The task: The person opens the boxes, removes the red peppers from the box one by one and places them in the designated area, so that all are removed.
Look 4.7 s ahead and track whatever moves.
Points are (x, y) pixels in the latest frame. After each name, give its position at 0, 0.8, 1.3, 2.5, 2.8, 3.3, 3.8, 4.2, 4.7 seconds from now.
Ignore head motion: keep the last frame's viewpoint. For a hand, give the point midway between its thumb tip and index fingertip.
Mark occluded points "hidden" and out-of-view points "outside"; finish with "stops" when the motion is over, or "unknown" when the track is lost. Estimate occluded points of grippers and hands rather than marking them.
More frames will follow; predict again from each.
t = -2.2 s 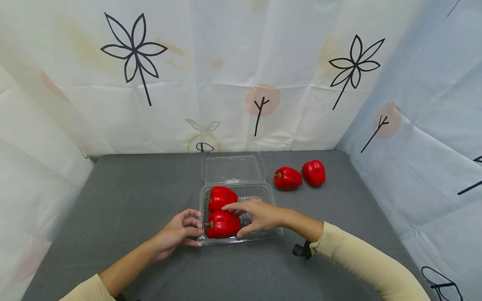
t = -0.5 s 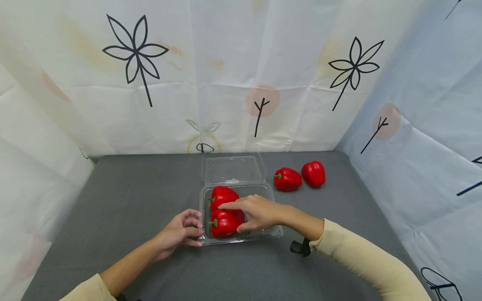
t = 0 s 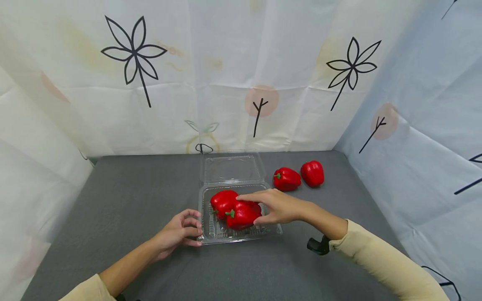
red bell pepper: (243, 215) (280, 200) (304, 198) (323, 197) stops
right hand: (244, 213) (284, 200) (307, 198) (326, 196) (327, 195) (314, 187) (279, 189) (252, 196) (230, 204)

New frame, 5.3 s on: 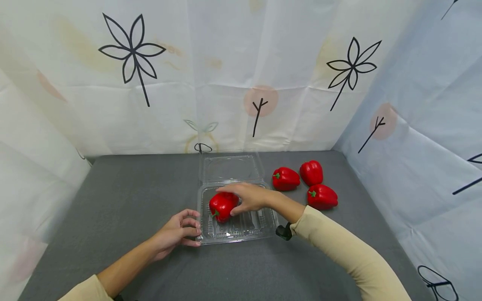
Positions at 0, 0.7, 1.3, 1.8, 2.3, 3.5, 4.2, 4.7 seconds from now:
red bell pepper: (224, 206) (221, 209) (231, 208) (252, 201) (273, 192) (298, 196) (295, 201) (294, 202)
right hand: (222, 204) (217, 209) (226, 209) (248, 202) (270, 192) (297, 196) (294, 201) (292, 200)

